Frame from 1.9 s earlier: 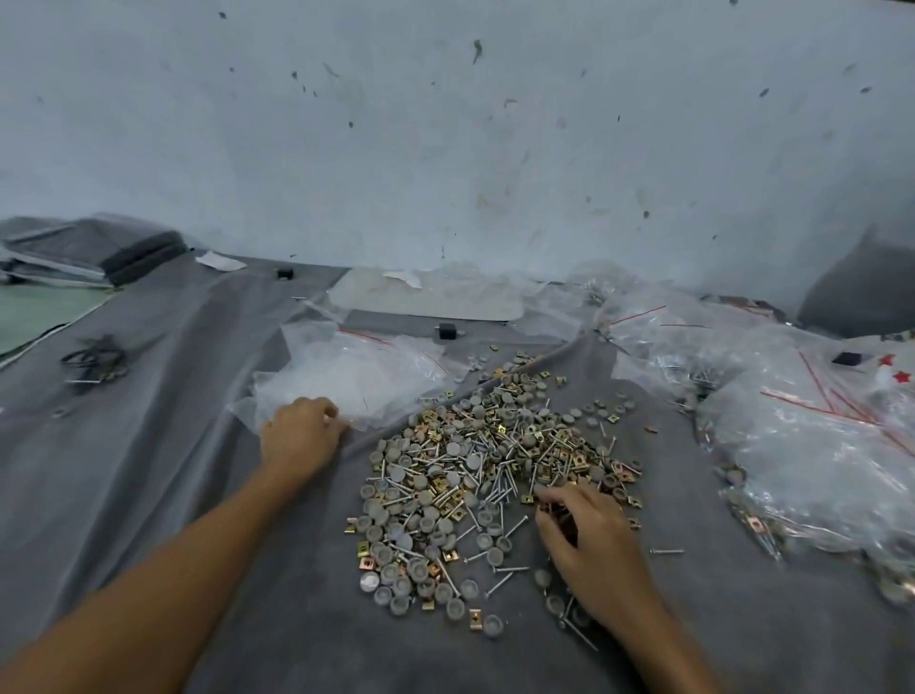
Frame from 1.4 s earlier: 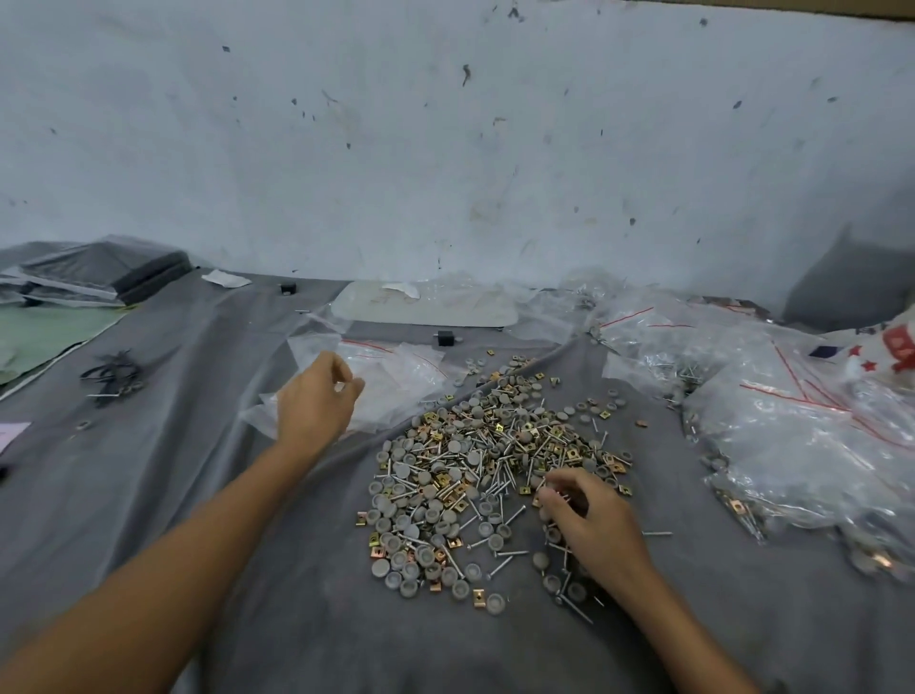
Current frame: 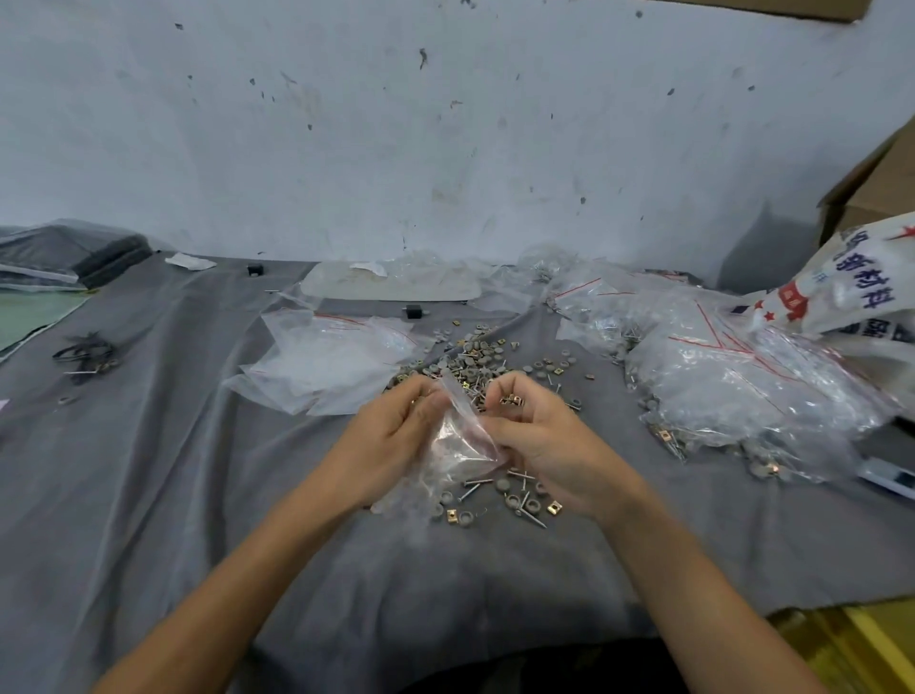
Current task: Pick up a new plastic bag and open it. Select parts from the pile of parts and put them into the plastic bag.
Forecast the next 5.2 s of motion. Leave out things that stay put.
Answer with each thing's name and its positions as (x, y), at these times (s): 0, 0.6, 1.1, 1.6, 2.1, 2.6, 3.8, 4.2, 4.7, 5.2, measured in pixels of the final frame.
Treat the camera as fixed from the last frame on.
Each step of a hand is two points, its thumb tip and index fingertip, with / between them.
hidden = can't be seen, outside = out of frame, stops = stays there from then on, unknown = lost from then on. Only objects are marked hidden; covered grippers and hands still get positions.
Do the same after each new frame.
small clear zip bag: (446, 451) (419, 451) (447, 426) (509, 422) (590, 444) (579, 480) (556, 473) (567, 478) (610, 439) (602, 446)
left hand: (449, 393)/(441, 420) (433, 378)/(449, 425) (464, 377)/(467, 362) (469, 363)/(466, 346) (523, 503)/(523, 478) (536, 438)/(541, 425) (513, 444)/(525, 444) (521, 429)/(525, 446) (535, 478)/(535, 465) (556, 480)/(553, 466)
right hand: (475, 426)/(481, 412) (462, 422)/(457, 421) (487, 353)/(477, 393) (504, 350)/(513, 357) (556, 426)/(560, 398) (540, 455)/(535, 426) (554, 476)/(526, 421) (542, 452)/(548, 444) (599, 397)/(618, 398) (592, 425)/(605, 422)

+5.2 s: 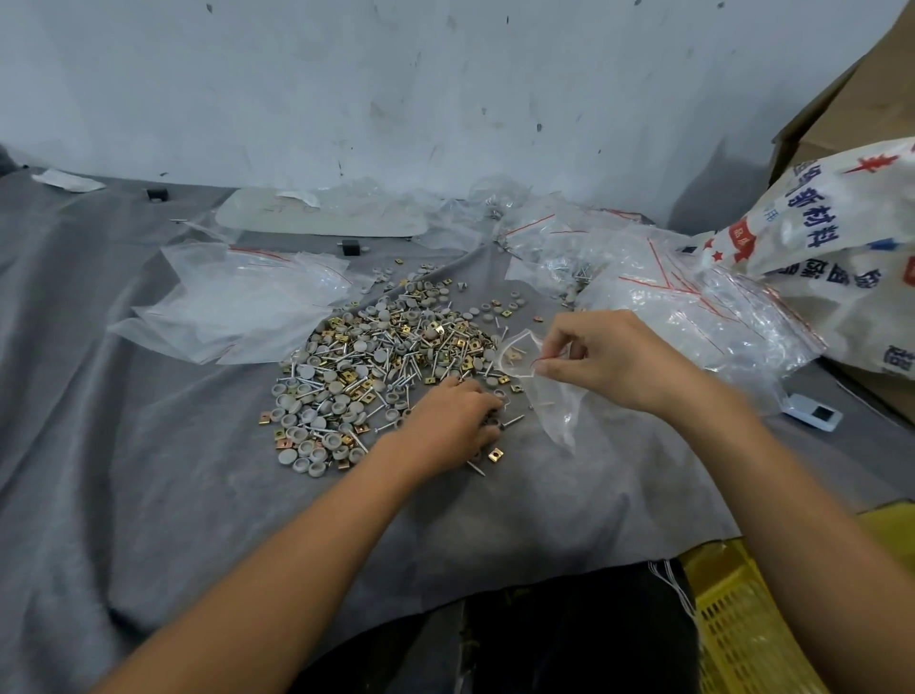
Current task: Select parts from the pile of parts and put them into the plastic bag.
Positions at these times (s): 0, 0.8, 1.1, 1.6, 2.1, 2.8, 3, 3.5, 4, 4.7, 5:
small clear zip bag: (546, 391) (544, 402) (543, 412) (497, 410) (493, 410) (495, 404) (500, 391) (495, 399) (489, 407) stops
left hand: (499, 426)/(496, 412) (485, 436)/(489, 414) (463, 422)/(467, 409) (435, 373)/(427, 359) (464, 360)/(456, 350) (467, 333)/(465, 327) (436, 379)/(439, 375) (426, 416)/(421, 406) (420, 376)/(414, 381) (453, 340)/(458, 345) (465, 336)/(469, 341)
right hand: (536, 369)/(549, 366) (531, 381)/(539, 377) (523, 389)/(531, 383) (478, 396)/(485, 387) (473, 387)/(478, 379) (483, 378)/(490, 374) (497, 371)/(509, 368) (491, 381)/(498, 378) (480, 389)/(490, 387) (469, 390)/(471, 386) (472, 391)/(477, 387)

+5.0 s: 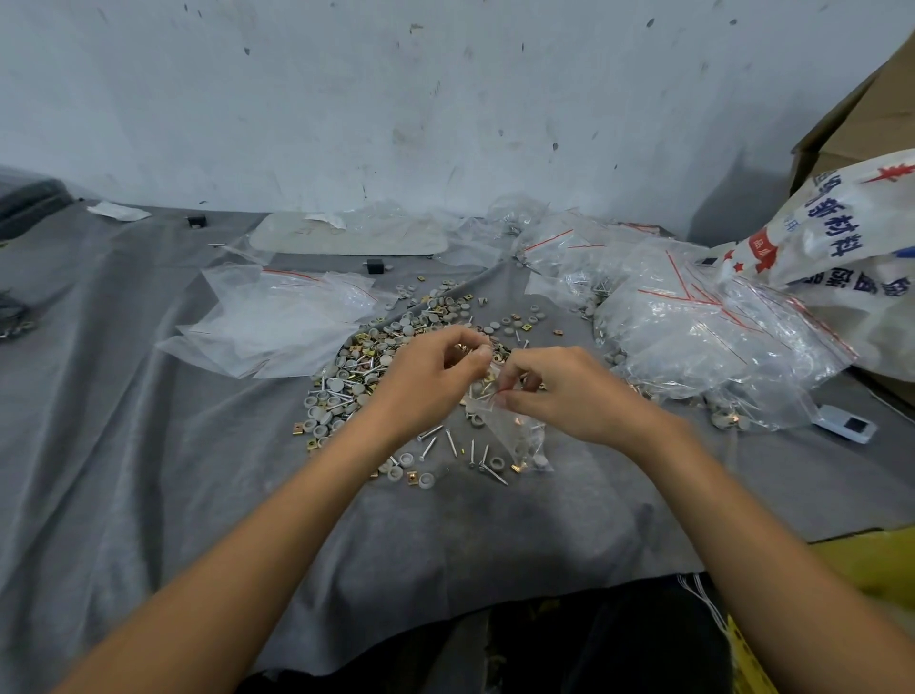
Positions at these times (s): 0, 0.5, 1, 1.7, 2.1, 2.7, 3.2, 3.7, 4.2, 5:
left hand: (487, 349)/(492, 354) (486, 347)/(490, 351) (421, 399)/(413, 386) (439, 429)/(436, 419) (426, 447)/(422, 422) (459, 349)/(475, 340) (487, 368)/(487, 362) (462, 438)/(446, 424) (462, 387)/(450, 392) (496, 456)/(442, 468)
right hand: (495, 402)/(500, 398) (496, 401)/(501, 399) (512, 390)/(520, 393) (509, 394)/(518, 396) (512, 395)/(518, 396) (502, 400)/(510, 400) (502, 398)/(509, 397) (509, 396)/(519, 399) stops

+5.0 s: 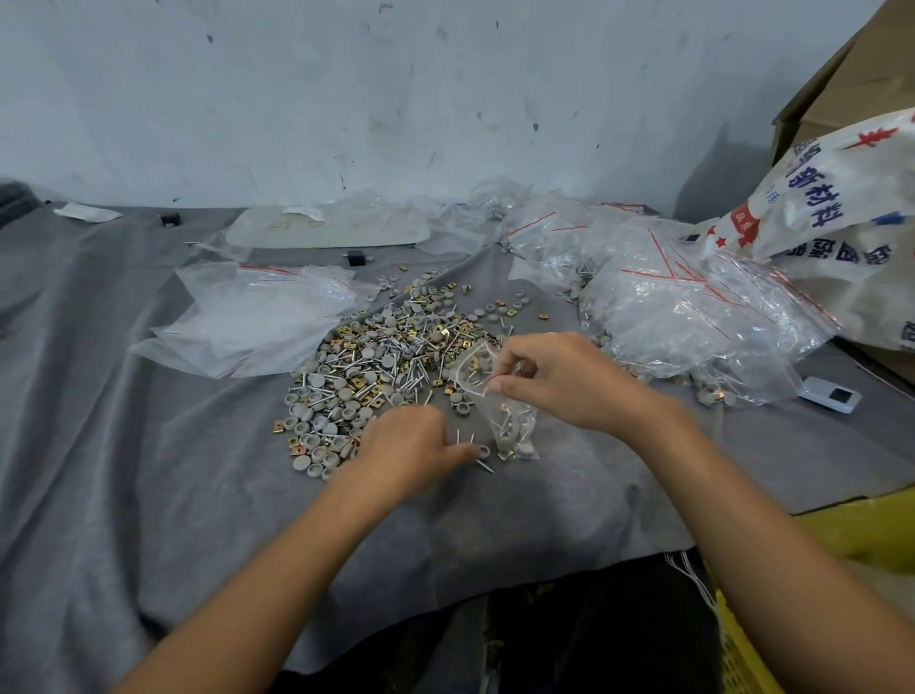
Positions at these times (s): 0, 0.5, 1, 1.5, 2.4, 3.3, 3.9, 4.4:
small clear zip bag: (502, 406) (503, 405) (503, 404) (499, 407) (502, 408) (505, 412) (526, 354) (560, 360)
small bunch of silver screws: (469, 444) (465, 438) (459, 442) (429, 347) (466, 347) (480, 357) hidden hidden
left hand: (481, 444)/(427, 458) (474, 430)/(460, 422) (431, 431)/(442, 418) (418, 354)/(424, 356) (453, 345)/(460, 347) (475, 354)/(479, 351) (385, 331)/(377, 368) (375, 376)/(384, 380)
right hand: (492, 383)/(501, 385) (498, 384)/(507, 387) (497, 384)/(507, 387) (484, 387)/(496, 389) (490, 387)/(498, 386) (490, 385)/(496, 383) (540, 335)/(546, 335) (570, 319)/(562, 321)

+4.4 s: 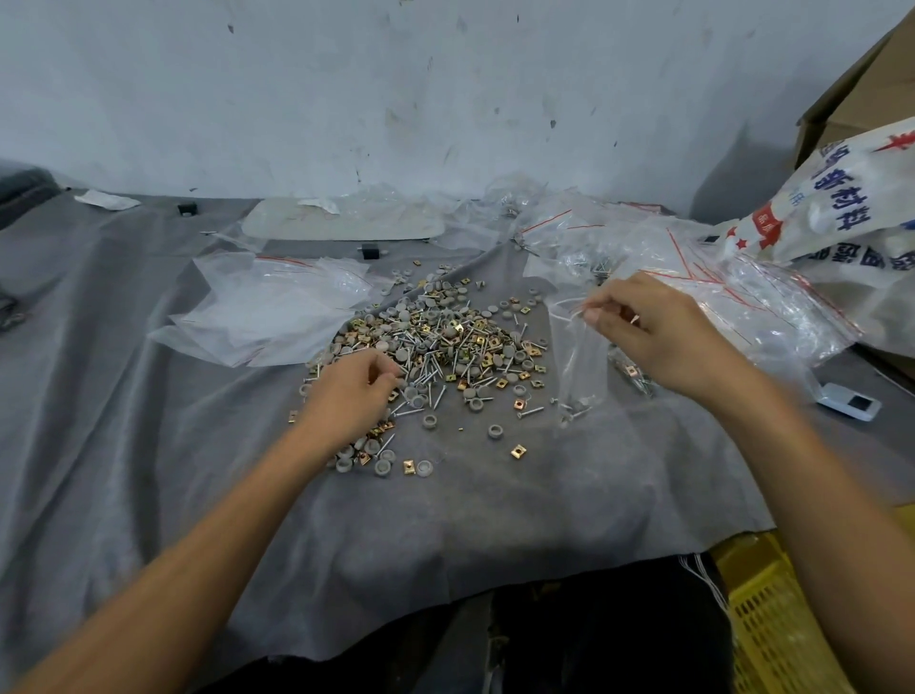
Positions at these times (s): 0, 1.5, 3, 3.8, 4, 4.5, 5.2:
small clear zip bag: (578, 358) (542, 387) (532, 395) (531, 396) (528, 397) (526, 397) (518, 401)
left hand: (390, 369)/(399, 374) (430, 357)/(430, 350) (455, 354)/(452, 359) (447, 381)/(458, 367) (458, 386)/(462, 369) (435, 365)/(428, 370) (468, 335)/(464, 322)
right hand: (589, 317)/(581, 319) (549, 355)/(544, 360) (522, 374)/(529, 373) (524, 377)/(532, 377) (521, 379)/(528, 377) (521, 380)/(526, 378) (504, 382)/(510, 380)

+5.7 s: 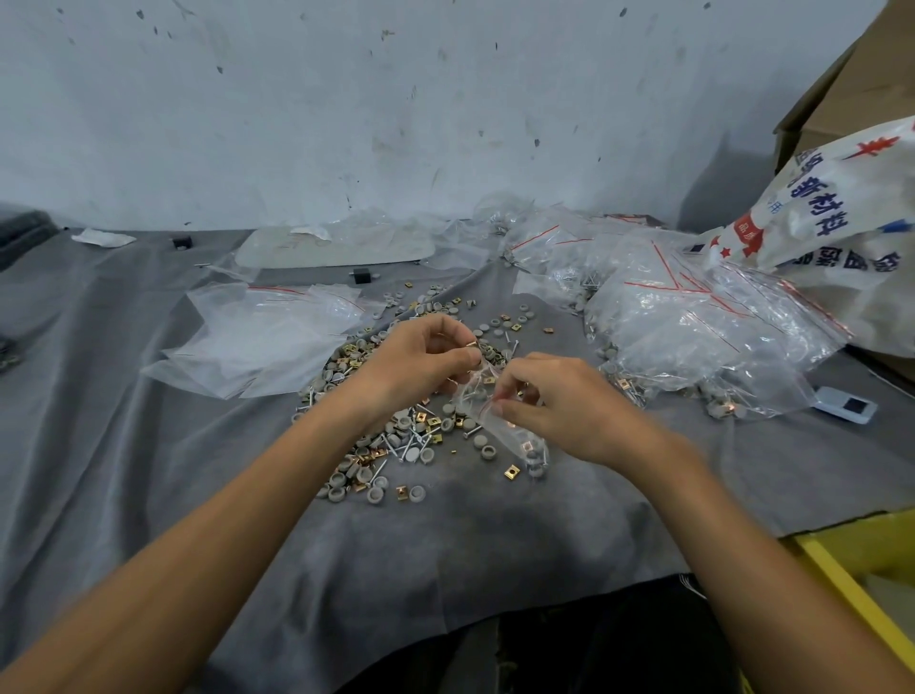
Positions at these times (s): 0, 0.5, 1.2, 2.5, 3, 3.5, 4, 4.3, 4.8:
small clear zip bag: (508, 425) (508, 425) (509, 428) (514, 420) (512, 420) (514, 422) (511, 425) (513, 425) (524, 414)
left hand: (477, 357)/(471, 350) (476, 360)/(472, 354) (474, 369)/(486, 363) (436, 380)/(433, 387) (431, 397)/(430, 403) (419, 383)/(422, 390) (483, 364)/(478, 373) (488, 358)/(493, 367) (487, 445)/(489, 447)
right hand: (492, 406)/(495, 403) (490, 407)/(494, 406) (488, 403)/(493, 402) (504, 400)/(512, 400) (502, 406)/(509, 405) (501, 408)/(509, 408) (495, 405)/(500, 401) (498, 405)/(503, 401) (519, 393)/(528, 392)

